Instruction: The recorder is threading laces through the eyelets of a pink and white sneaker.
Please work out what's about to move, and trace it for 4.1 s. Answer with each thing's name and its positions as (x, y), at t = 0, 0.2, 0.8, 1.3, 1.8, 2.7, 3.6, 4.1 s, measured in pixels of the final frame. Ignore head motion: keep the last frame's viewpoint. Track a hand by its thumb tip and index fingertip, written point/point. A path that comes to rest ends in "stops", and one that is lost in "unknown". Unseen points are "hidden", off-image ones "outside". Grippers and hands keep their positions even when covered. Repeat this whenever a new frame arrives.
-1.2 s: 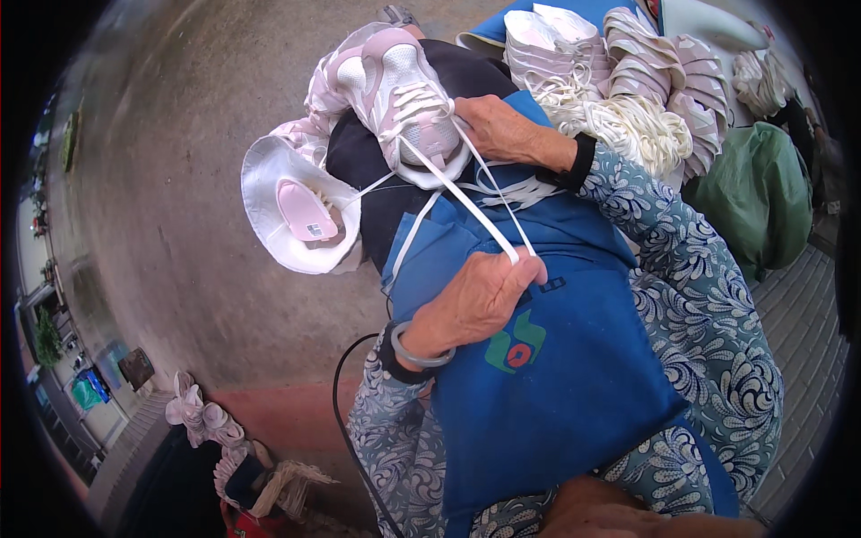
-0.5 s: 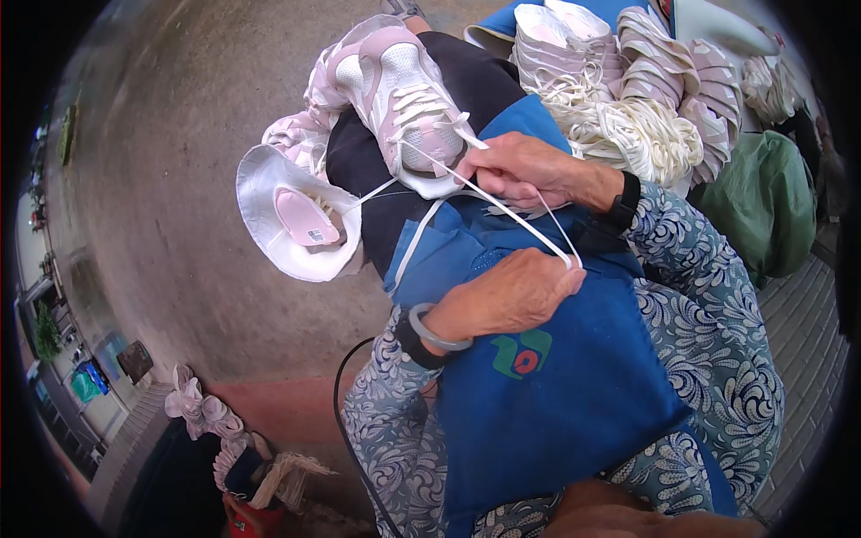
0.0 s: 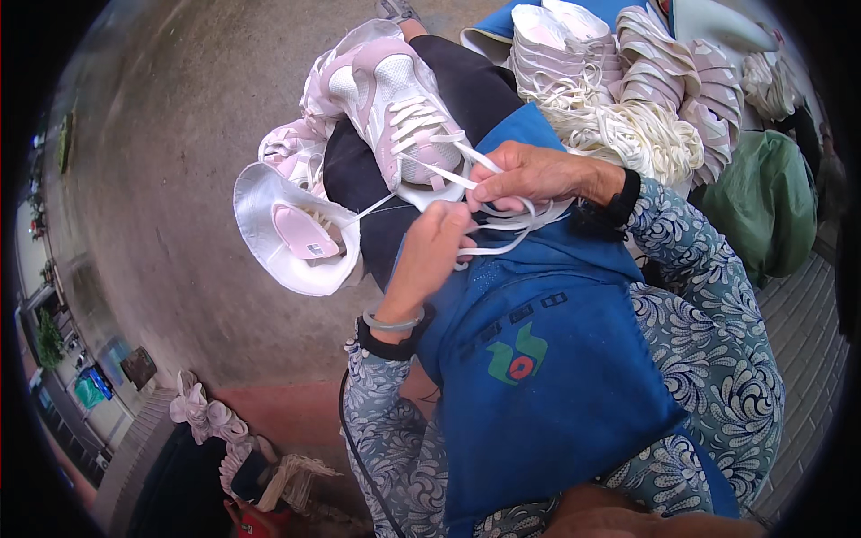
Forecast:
white shoelace: (457, 178) (450, 176) (440, 182) (410, 194) (401, 190) (414, 198) (387, 213) (387, 213)
left hand: (470, 213)/(474, 220) (424, 188)/(437, 188) (379, 162)/(420, 140) (391, 161)/(432, 142) (384, 179)/(437, 168) (401, 204)/(432, 197) (370, 158)/(369, 150) (389, 150)/(384, 145)
right hand: (478, 194)/(480, 207) (466, 187)/(472, 189) (470, 213)/(473, 206) (451, 243)/(459, 228) (451, 264)/(456, 247) (469, 321)/(465, 308) (447, 137)/(448, 126) (445, 111)/(452, 96)

